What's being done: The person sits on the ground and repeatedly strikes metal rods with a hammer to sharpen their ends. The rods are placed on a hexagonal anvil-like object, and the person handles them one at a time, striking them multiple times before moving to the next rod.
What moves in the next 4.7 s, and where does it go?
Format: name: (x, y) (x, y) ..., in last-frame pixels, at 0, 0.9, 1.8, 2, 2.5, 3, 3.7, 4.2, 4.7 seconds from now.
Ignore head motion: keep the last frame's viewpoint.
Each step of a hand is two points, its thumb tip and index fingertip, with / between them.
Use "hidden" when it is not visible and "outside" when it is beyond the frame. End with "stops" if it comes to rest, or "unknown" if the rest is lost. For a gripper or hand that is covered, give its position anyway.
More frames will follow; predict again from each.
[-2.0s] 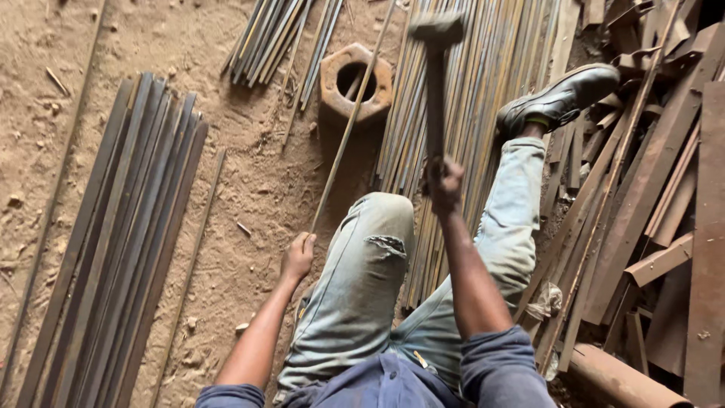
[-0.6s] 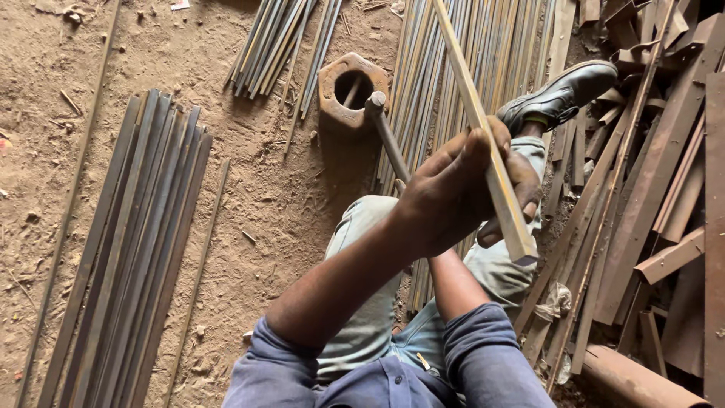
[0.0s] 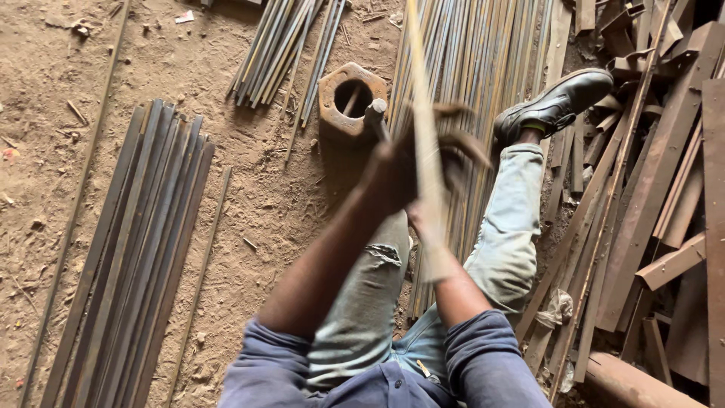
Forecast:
metal-handled hammer: (384, 131) (426, 87) (389, 149) (388, 152) (392, 140) (389, 143) (382, 139) (384, 137) (390, 133)
thin square steel rod: (420, 91) (333, 170) (346, 111) (381, 77) (473, 54) (472, 43) (314, 147) (313, 191) (267, 268)
left hand: (422, 120)/(459, 129) (282, 309)/(283, 307) (321, 205)/(325, 217) (363, 184)/(379, 176) (468, 126)/(511, 136) (467, 87)/(514, 121) (294, 230)/(292, 241) (290, 244)/(295, 260) (278, 264)/(274, 273)
right hand: (396, 171)/(407, 183) (419, 145)/(415, 154) (398, 182)/(406, 190) (396, 184)/(403, 193) (449, 149)/(477, 153) (400, 144)/(427, 144) (394, 174)/(400, 184) (392, 169)/(397, 187) (402, 163)/(408, 182)

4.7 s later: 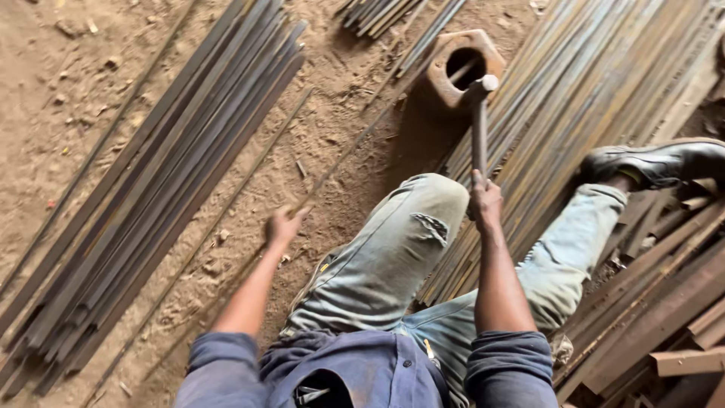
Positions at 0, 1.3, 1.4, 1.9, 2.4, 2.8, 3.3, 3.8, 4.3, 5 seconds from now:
metal-handled hammer: (480, 134) (418, 215) (420, 215) (417, 226) (419, 216) (414, 241) hidden hidden hidden (535, 187)
thin square steel rod: (297, 209) (271, 205) stops
thin square steel rod: hidden hidden hidden hidden (573, 134) (538, 53) (509, 86) outside outside (482, 90)
left hand: (308, 209)/(300, 215) (475, 249)/(468, 237) (459, 266)/(449, 253) (444, 279)/(437, 272) (511, 204)/(506, 216) (442, 108)/(434, 120) (410, 172)/(403, 184) outside outside (399, 166)/(398, 177)
right hand: (477, 170)/(472, 191) (405, 244)/(404, 250) (407, 244)/(407, 250) (406, 250)/(408, 252) (405, 247)/(411, 246) (406, 250)/(411, 242) (414, 246)/(411, 249) (408, 248)/(409, 249) (411, 248)/(402, 245) (526, 231)/(507, 233)

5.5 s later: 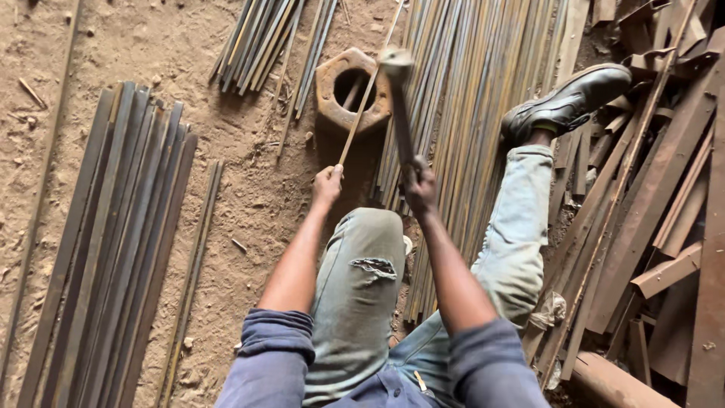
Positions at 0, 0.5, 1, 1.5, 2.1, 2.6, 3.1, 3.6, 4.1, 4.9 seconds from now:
metal-handled hammer: (402, 116) (398, 82) (401, 155) (389, 142) (409, 178) (447, 102) (410, 100) (378, 122) (385, 160) (383, 152)
thin square steel rod: (372, 82) (344, 103) (374, 99) (515, 79) (415, 82) (354, 101) (347, 130) (334, 145) (376, 140) (491, 134)
left hand: (339, 166)/(340, 179) (315, 199)/(318, 213) (345, 192)/(348, 205) (501, 98)/(537, 121) (394, 130)/(415, 141) (318, 209)/(315, 214) (306, 247)/(305, 255) (284, 301)/(285, 311) (344, 246)/(357, 249) (476, 151)/(513, 172)
right hand: (406, 161)/(402, 165) (401, 133)/(395, 142) (407, 185)/(405, 197) (399, 201)/(403, 203) (414, 185)/(405, 210) (443, 165)/(426, 170) (410, 149)/(408, 165) (392, 155)/(392, 160) (394, 191)/(401, 196) (400, 195)/(396, 188)

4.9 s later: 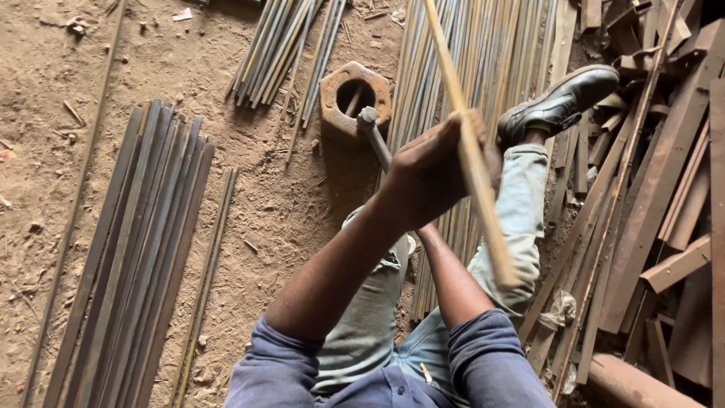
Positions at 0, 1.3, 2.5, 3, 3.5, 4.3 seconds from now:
metal-handled hammer: (383, 152) (427, 143) (441, 47) (397, 126) (417, 63) (411, 144)
thin square steel rod: (455, 96) (372, 93) (316, 200) (312, 204) (293, 227) (122, 158)
left hand: (444, 113)/(478, 129) (341, 165)/(344, 169) (275, 285)/(277, 288) (275, 284)/(274, 282) (261, 288)/(262, 276) (103, 63)/(114, 67)
right hand: (401, 191)/(397, 186) (438, 184)/(429, 203) (423, 93)/(417, 97) (406, 157)/(402, 179) (428, 118)/(410, 124) (415, 176)/(422, 187)

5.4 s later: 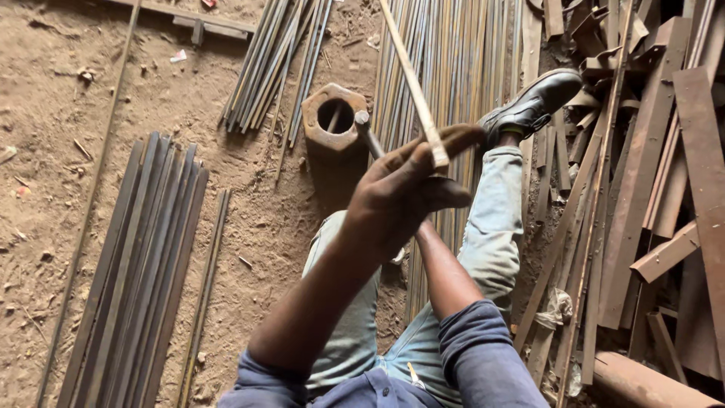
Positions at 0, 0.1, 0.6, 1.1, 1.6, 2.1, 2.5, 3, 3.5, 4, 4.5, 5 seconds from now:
metal-handled hammer: (377, 150) (374, 149) (376, 149) (370, 151) (375, 138) (372, 131) (372, 123) (382, 167) (376, 158) (379, 164) stops
thin square steel rod: (409, 74) (403, 68) (399, 59) (344, 89) (324, 110) (333, 103) (332, 88) (323, 93) (366, 66) (416, 53) (381, 57) (323, 124)
left hand: (417, 148)/(454, 131) (417, 141)/(455, 136) (402, 110)/(437, 144) (355, 154)/(390, 165) (324, 203)/(331, 214) (333, 178)/(337, 194) (336, 163)/(335, 175) (316, 190)/(315, 200) (376, 131)/(402, 135) (416, 82)/(433, 92) (386, 96)/(413, 105) (298, 250)/(306, 264)
right hand: (390, 186)/(387, 187) (390, 187)/(387, 190) (389, 192)/(388, 198) (383, 187)/(388, 197) (386, 180)/(387, 192) (379, 166)/(382, 180) (381, 160)/(386, 171) (391, 196)/(397, 209) (391, 200)/(396, 200) (396, 221)/(401, 218) (395, 206)/(400, 214) (394, 194)/(398, 210)

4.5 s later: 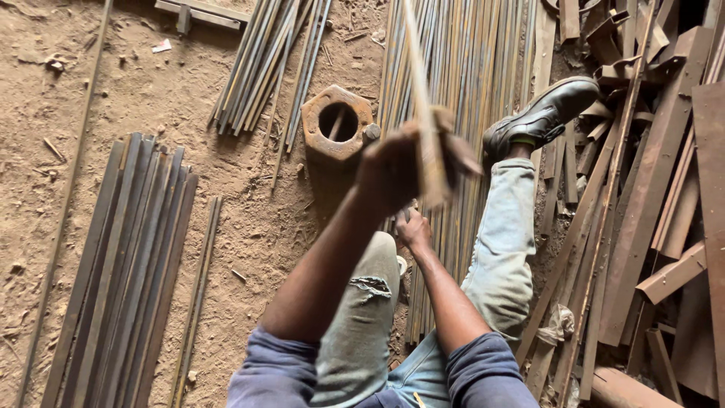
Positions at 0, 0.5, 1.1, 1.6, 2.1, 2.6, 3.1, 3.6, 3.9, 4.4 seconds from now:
metal-handled hammer: (385, 170) (389, 170) (393, 161) (382, 124) (399, 109) (383, 151) (393, 147) (391, 167) (379, 204) (361, 259)
thin square steel rod: (419, 85) (332, 131) (343, 108) (321, 167) (314, 204) (285, 233) (207, 369) (207, 362) stops
left hand: (412, 117)/(441, 128) (298, 254)/(306, 267) (319, 198)/(318, 197) (302, 250)/(305, 251) (298, 274)/(297, 272) (288, 279)/(282, 280) (222, 391)/(217, 378) (214, 324)/(200, 315) (289, 220)/(277, 204) (434, 252)/(429, 247)
right hand: (400, 211)/(404, 218) (400, 199)/(402, 216) (406, 190)/(403, 209) (392, 163)/(394, 171) (404, 157)/(398, 167) (396, 182)/(397, 189) (407, 174)/(412, 192) (406, 194)/(406, 216) (371, 269)/(375, 277) (362, 292)/(359, 294)

